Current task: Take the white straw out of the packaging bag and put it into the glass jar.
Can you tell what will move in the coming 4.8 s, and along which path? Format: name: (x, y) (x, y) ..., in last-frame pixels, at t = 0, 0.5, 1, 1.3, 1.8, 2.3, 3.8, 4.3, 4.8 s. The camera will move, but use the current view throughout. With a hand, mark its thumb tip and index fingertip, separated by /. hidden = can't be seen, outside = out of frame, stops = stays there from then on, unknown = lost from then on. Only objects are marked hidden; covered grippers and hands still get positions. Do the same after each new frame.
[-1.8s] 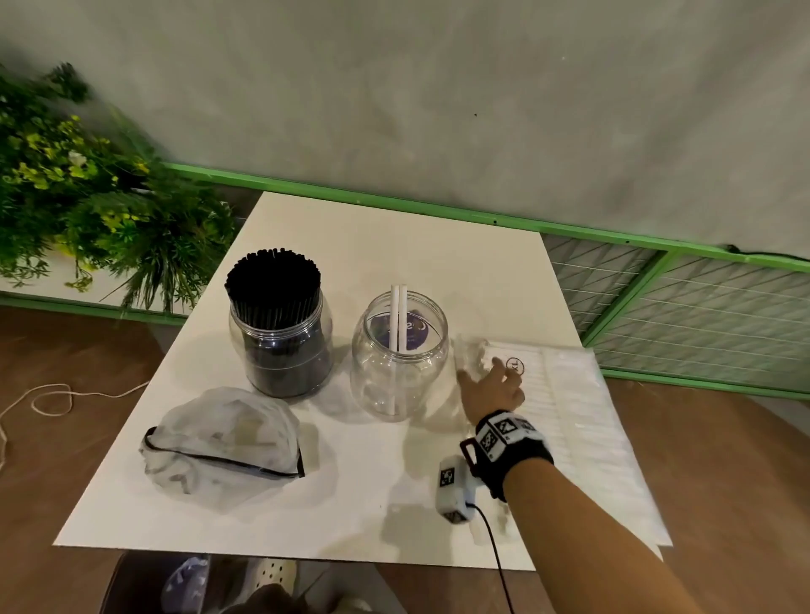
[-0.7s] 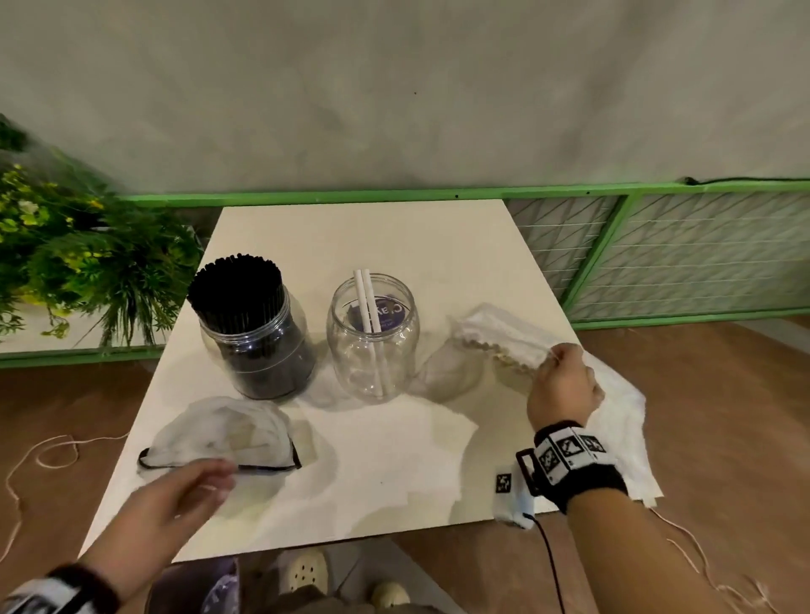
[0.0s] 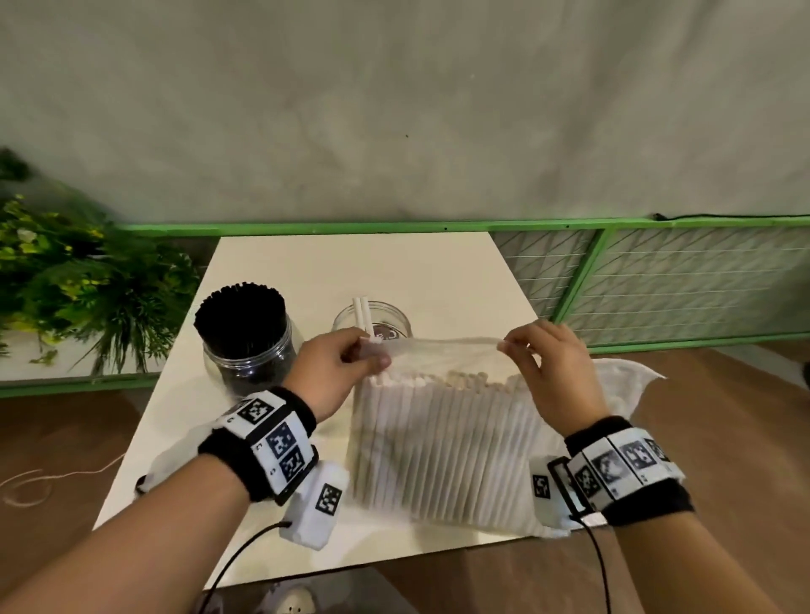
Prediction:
translucent plastic packaging bag: (475, 430) (416, 371) (404, 371) (415, 343) (382, 373) (387, 377) (399, 308) (405, 335) (407, 344)
large bundle of white straws: (458, 449) (405, 389) (394, 387) (395, 375) (382, 390) (386, 395) (405, 321) (408, 341) (408, 356)
left hand: (390, 357)/(380, 356) (304, 324)/(304, 319) (294, 314)/(295, 312) (286, 315)/(290, 315) (248, 310)/(251, 315) (278, 306)/(262, 280) (355, 321)/(339, 332) (344, 339)/(344, 323) (349, 344)/(347, 337)
right hand: (504, 342)/(507, 348) (447, 303)/(444, 309) (364, 302)/(361, 286) (296, 314)/(297, 317) (495, 290)/(490, 292) (520, 303)/(503, 294) (481, 272)/(484, 275) (499, 281)/(494, 278) (502, 290)/(493, 292)

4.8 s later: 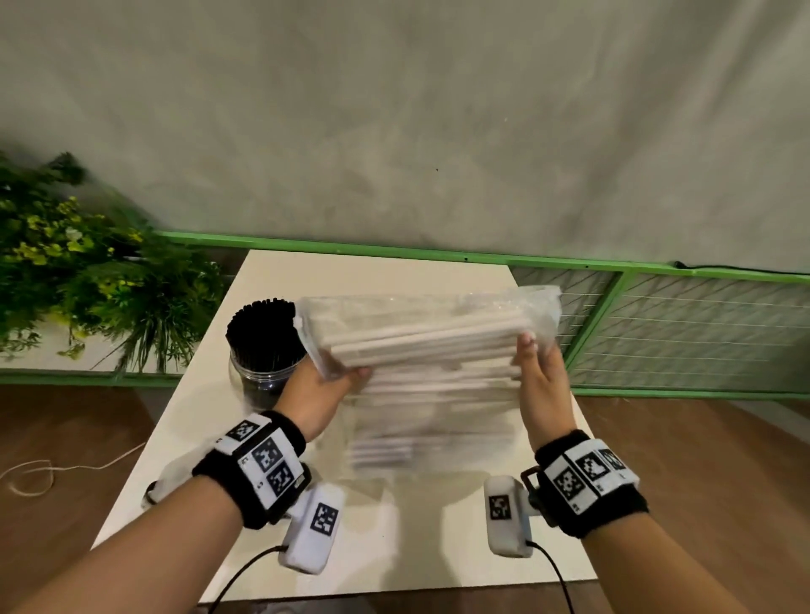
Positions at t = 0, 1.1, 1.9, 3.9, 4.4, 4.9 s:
translucent plastic packaging bag: (430, 373) (434, 394) (433, 388) (244, 353) (233, 424) (237, 419)
large bundle of white straws: (430, 386) (431, 421) (424, 443) (193, 354) (205, 429) (206, 418)
left hand: (374, 369)/(373, 361) (341, 341)/(363, 343) (333, 336)/(340, 344) (199, 377)/(195, 328) (189, 458)/(182, 427) (144, 431)/(140, 379)
right hand: (528, 330)/(518, 330) (549, 327)/(524, 321) (558, 320)/(543, 326) (206, 411)/(212, 381) unknown

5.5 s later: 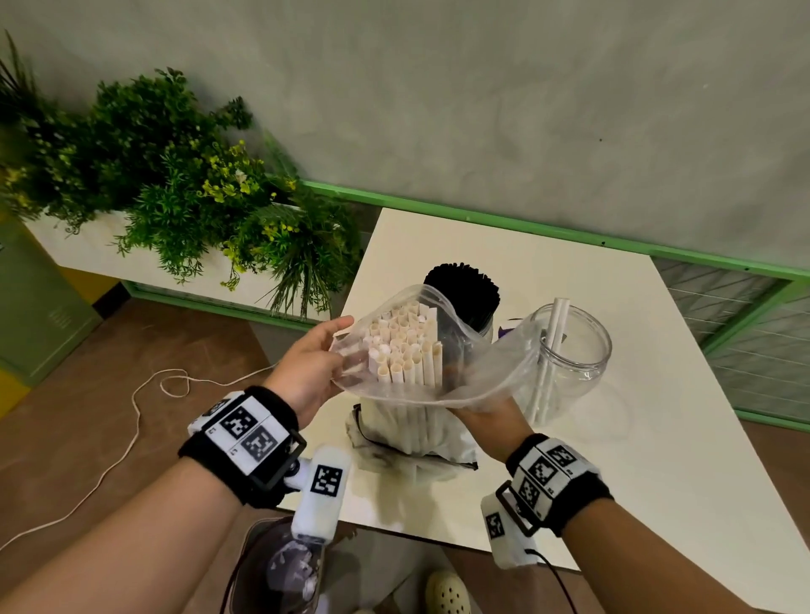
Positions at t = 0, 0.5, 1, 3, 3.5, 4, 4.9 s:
translucent plastic packaging bag: (430, 373) (436, 381) (437, 374) (428, 388) (432, 390) (442, 383) (438, 400)
large bundle of white straws: (408, 373) (405, 377) (410, 374) hidden (401, 378) (411, 383) (425, 393)
left hand: (340, 375)/(358, 324) (353, 330)/(360, 338) (379, 360)/(370, 335) (389, 314)/(390, 321) (431, 381)/(416, 303) (461, 398)/(446, 319) (446, 360)/(441, 341)
right hand: (438, 398)/(431, 393) (424, 403)/(425, 384) (416, 422)/(423, 404) unknown

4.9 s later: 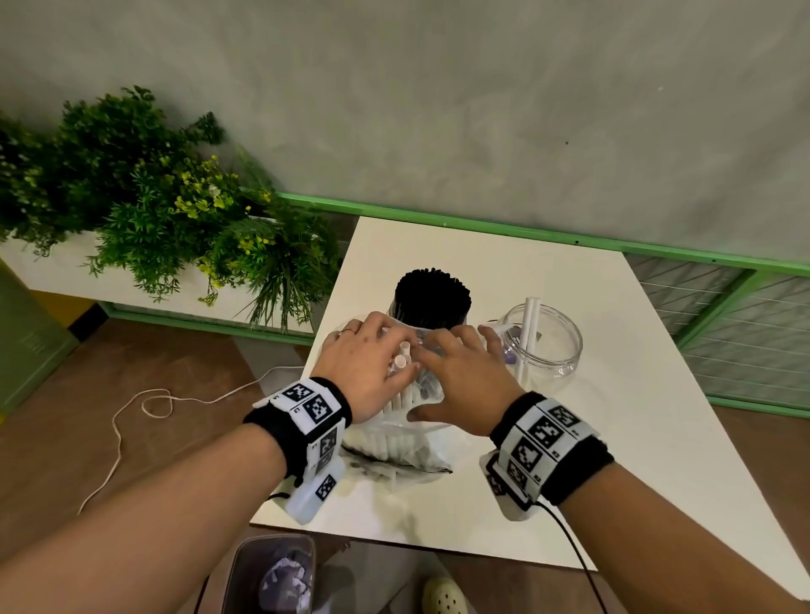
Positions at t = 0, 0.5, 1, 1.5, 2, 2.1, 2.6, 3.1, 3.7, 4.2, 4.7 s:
translucent plastic packaging bag: (411, 405) (412, 443) (408, 444) (424, 426) (421, 442) (419, 445) (421, 440) (405, 448) (408, 449) (420, 447) (421, 449)
right hand: (407, 415)/(411, 346) (418, 492)/(431, 405) (432, 472)/(415, 426) (452, 462)/(440, 458) (429, 483)/(430, 404) (427, 484)/(436, 390) (423, 479)/(439, 390) (411, 469)/(428, 402) (413, 455)/(434, 423) (459, 452)/(468, 445) (454, 466)/(436, 405)

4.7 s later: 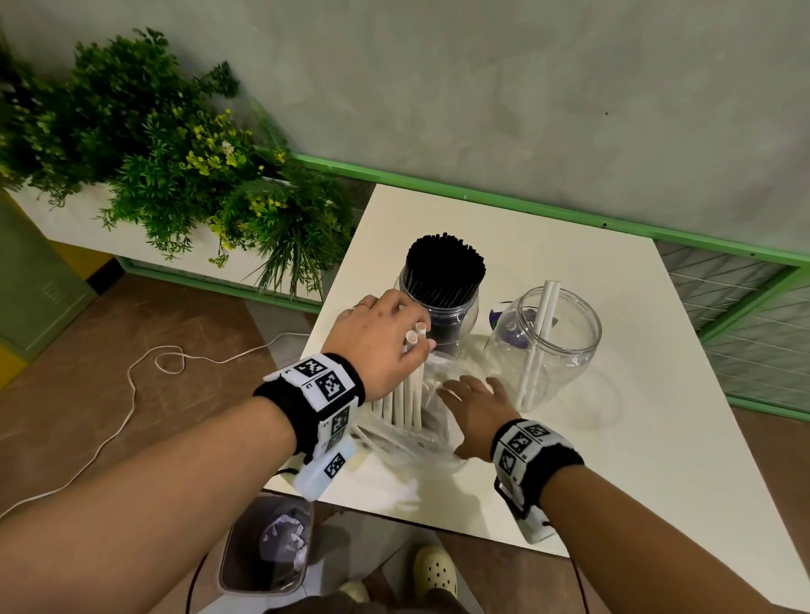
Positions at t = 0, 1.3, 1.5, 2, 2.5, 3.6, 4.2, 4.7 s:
translucent plastic packaging bag: (421, 428) (410, 438) (415, 433) (389, 432) stops
large bundle of white straws: (397, 390) (397, 390) (394, 388) (376, 370) (375, 367) (397, 360) (391, 378) (384, 381)
left hand: (429, 340)/(421, 331) (434, 344)/(427, 332) (436, 343)/(428, 327) (327, 331)/(341, 331) (333, 392)/(335, 387) (411, 371)/(404, 291) (413, 370)/(419, 314) (417, 355)/(420, 336)
right hand: (454, 447)/(441, 385) (409, 465)/(435, 385) (409, 413)/(436, 337) (351, 386)/(365, 293) (369, 379)/(379, 317) (391, 381)/(421, 316) (393, 382)/(401, 336) (409, 375)/(412, 356)

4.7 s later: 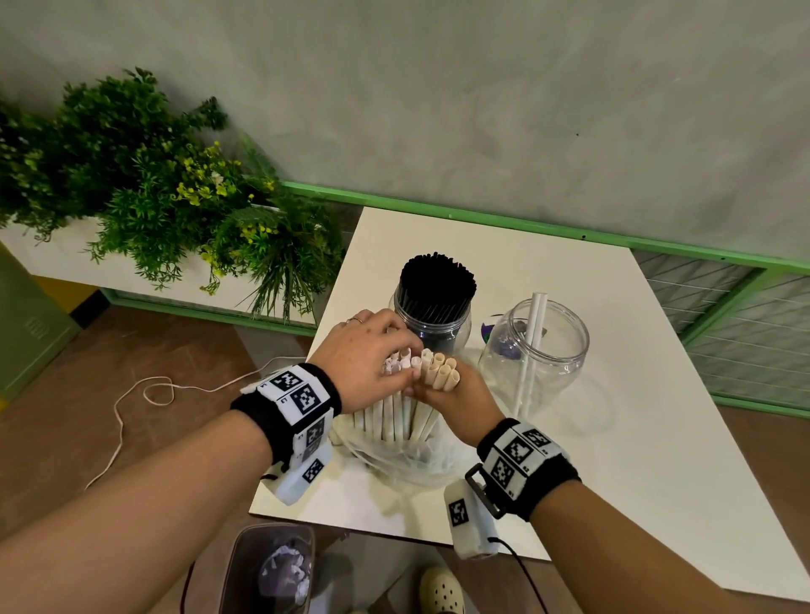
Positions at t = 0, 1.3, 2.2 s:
small handful of white straws: (432, 390) (602, 290) (529, 337)
left hand: (417, 371)/(418, 352) (424, 356)/(419, 348) (425, 354)/(419, 348)
right hand: (409, 391)/(411, 372) (636, 262)/(671, 227) (565, 304)/(578, 261)

